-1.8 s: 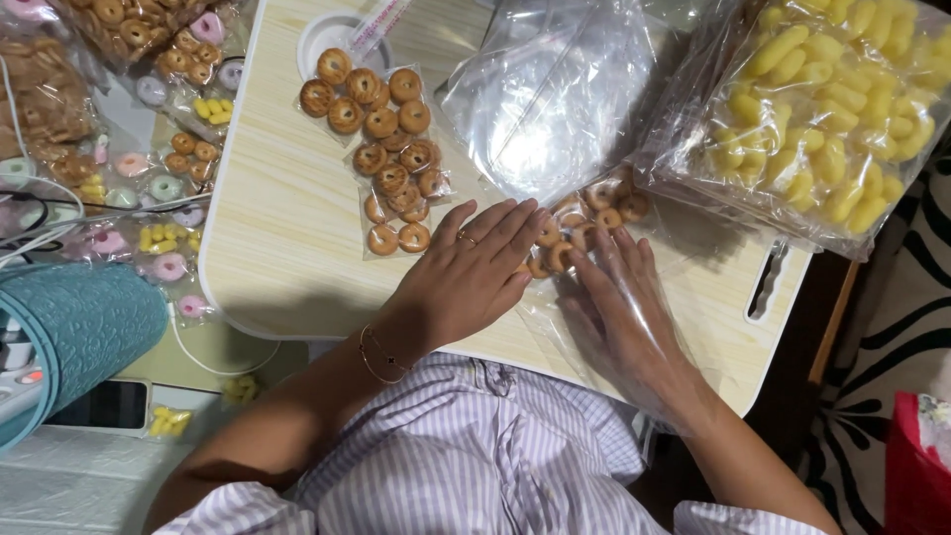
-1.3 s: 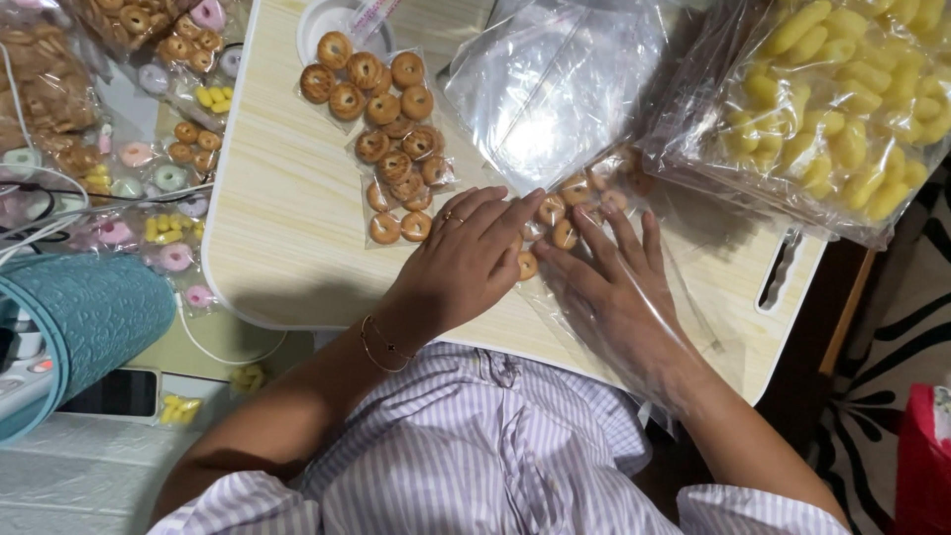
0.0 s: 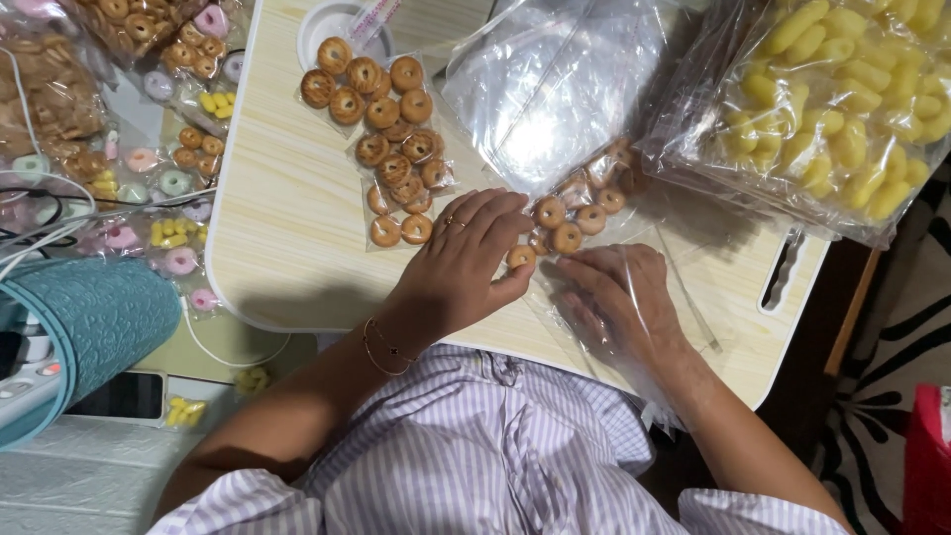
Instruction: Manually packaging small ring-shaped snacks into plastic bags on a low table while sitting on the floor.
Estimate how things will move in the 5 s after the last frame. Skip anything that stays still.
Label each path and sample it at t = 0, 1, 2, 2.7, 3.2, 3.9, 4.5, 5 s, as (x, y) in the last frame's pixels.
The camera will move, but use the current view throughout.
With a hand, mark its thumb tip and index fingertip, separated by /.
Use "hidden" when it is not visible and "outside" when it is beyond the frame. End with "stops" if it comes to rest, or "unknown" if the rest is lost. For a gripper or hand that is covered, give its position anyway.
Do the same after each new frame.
small packet of four brown ring snacks: (522, 250) (521, 250) (520, 254) (523, 253) (539, 230) (548, 229) (543, 218) (545, 218)
small packet of four brown ring snacks: (569, 218) (562, 219) (559, 238) (562, 216) (574, 194) (583, 199) stops
left hand: (529, 254)/(531, 217) (528, 258)/(533, 216) (527, 259)/(542, 211) (526, 260)/(556, 214) (523, 253)/(554, 210) (524, 255)/(551, 204) (523, 256)/(557, 213) (527, 258)/(559, 214)
right hand: (563, 298)/(558, 264) (557, 273)/(586, 210) (551, 288)/(566, 258) (556, 287)/(559, 238) (548, 286)/(567, 220) (567, 287)/(578, 239) (558, 295)/(550, 250) (572, 299)/(590, 233)

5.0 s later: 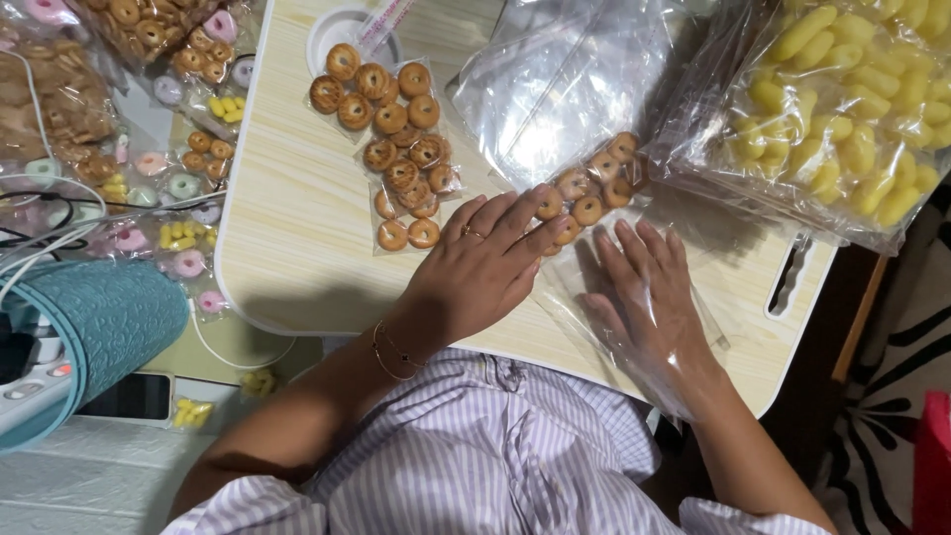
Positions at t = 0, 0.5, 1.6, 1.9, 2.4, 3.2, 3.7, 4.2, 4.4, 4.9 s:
large clear plastic bag: (617, 276) (632, 290) (662, 280) stops
small packet of four brown ring snacks: (348, 88) (348, 88) (372, 72) (369, 73) (371, 79) (529, 207) (617, 352) (644, 364) (726, 356) (846, 358)
small packet of four brown ring snacks: (551, 220) (559, 222) (549, 246) (549, 246) (549, 246) (549, 246) (549, 246) (549, 246) (549, 246) (535, 236)
left hand: (534, 260)/(566, 216) (539, 264)/(566, 210) (370, 71)/(355, 24) (390, 79)/(366, 35) (380, 78)/(373, 48) (523, 240)/(517, 163) (611, 371)/(636, 329) (622, 388)/(647, 336) (626, 369)/(632, 351) (620, 338)/(637, 291)
right hand: (579, 301)/(596, 235) (852, 355)/(842, 361) (801, 271)/(804, 276) (803, 270)/(806, 275) (804, 267)/(808, 273) (841, 332)/(847, 327) (674, 368)/(674, 330) (662, 383)/(664, 365) (767, 377)/(775, 356) (903, 371)/(881, 348)

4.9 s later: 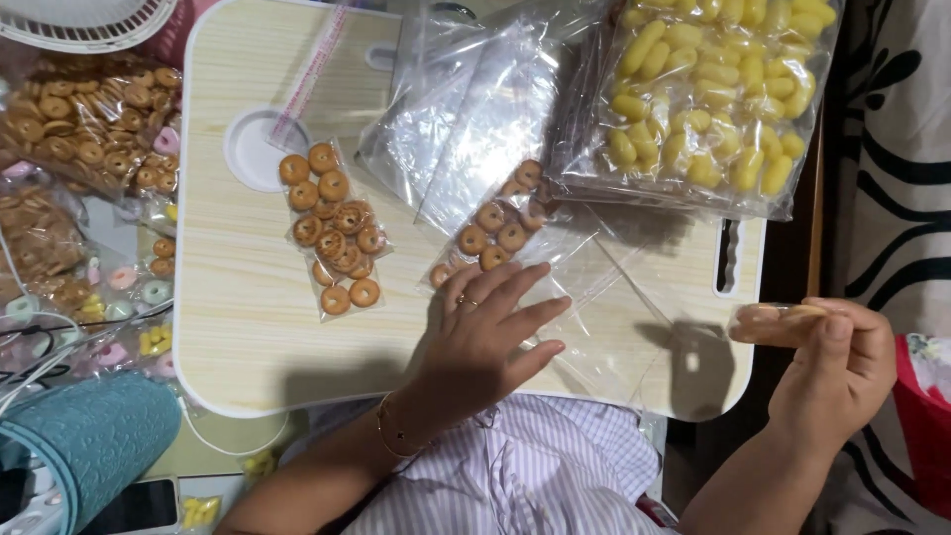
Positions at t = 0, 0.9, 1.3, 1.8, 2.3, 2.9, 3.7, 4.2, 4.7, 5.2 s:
small packet of four brown ring snacks: (777, 321) (690, 407) (606, 347) (606, 347) (606, 347) (606, 347) (602, 344) (598, 355) (597, 347) (563, 345)
small packet of four brown ring snacks: (452, 270) (468, 285) (469, 288) (472, 288) (473, 294) (473, 290) stops
left hand: (557, 347)/(560, 299) (487, 311)/(483, 249) (485, 312)/(483, 250) (495, 312)/(492, 253) (491, 315)/(491, 257) (493, 319)/(486, 251) (493, 316)/(482, 249) (495, 317)/(481, 248) (495, 315)/(480, 246) (495, 314)/(487, 250)
right hand: (840, 321)/(820, 303) (695, 382)/(690, 365) (738, 390)/(740, 361) unknown

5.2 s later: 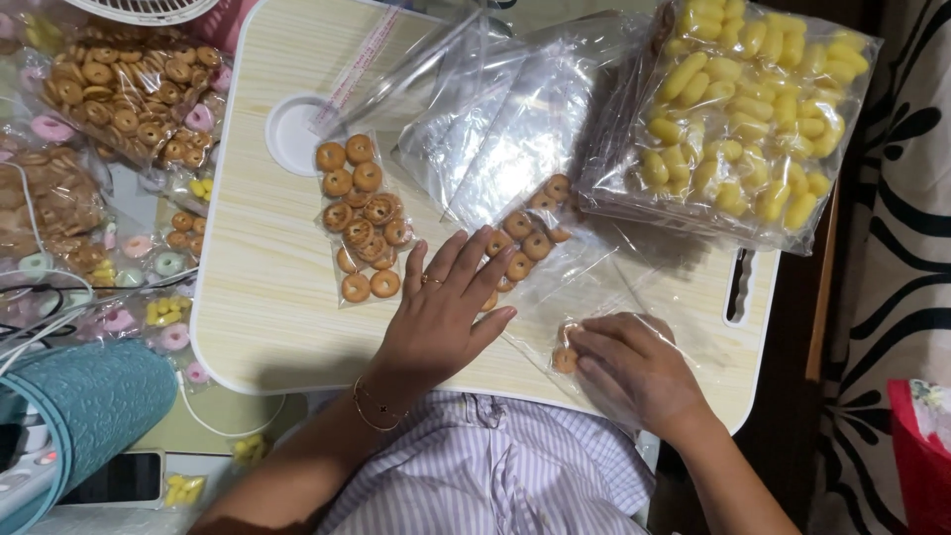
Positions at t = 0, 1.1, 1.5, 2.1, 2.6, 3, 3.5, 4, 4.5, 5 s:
small packet of four brown ring snacks: (580, 349) (539, 302) (516, 282) (511, 279) (505, 276) (502, 273) (501, 274) hidden hidden hidden
left hand: (512, 315)/(511, 251) (501, 297)/(506, 246) (503, 300)/(505, 247) (503, 297)/(507, 244) (504, 303)/(514, 251) (501, 300)/(514, 248) (497, 296)/(510, 244) (531, 275)/(547, 219) (536, 278)/(550, 218) (536, 279)/(543, 211)
right hand: (578, 360)/(572, 336) (532, 322)/(537, 289) (533, 312)/(536, 279) (531, 302)/(523, 268) (528, 301)/(518, 279) (518, 300)/(516, 245) (516, 310)/(516, 250) (523, 297)/(543, 229) (532, 288)/(560, 221) (537, 295)/(551, 239)

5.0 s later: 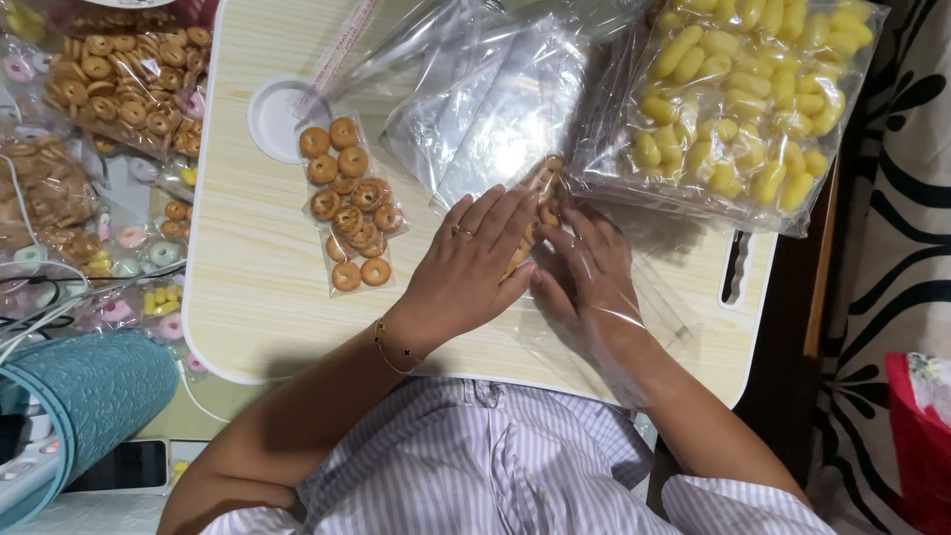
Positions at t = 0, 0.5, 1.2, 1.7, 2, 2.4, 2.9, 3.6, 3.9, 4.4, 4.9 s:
large clear plastic bag: (582, 279) (584, 275) (597, 277) (601, 278) (603, 277) (603, 273) stops
left hand: (530, 267)/(535, 197) (533, 265)/(537, 194) (544, 261)/(563, 196) (546, 257)/(561, 195) (546, 256)/(561, 192) (545, 253)/(572, 191) stops
right hand: (531, 283)/(544, 226) (532, 278)/(544, 214) (544, 277)/(561, 210) (555, 273)/(567, 206) (553, 273)/(567, 206) (552, 267)/(566, 199) stops

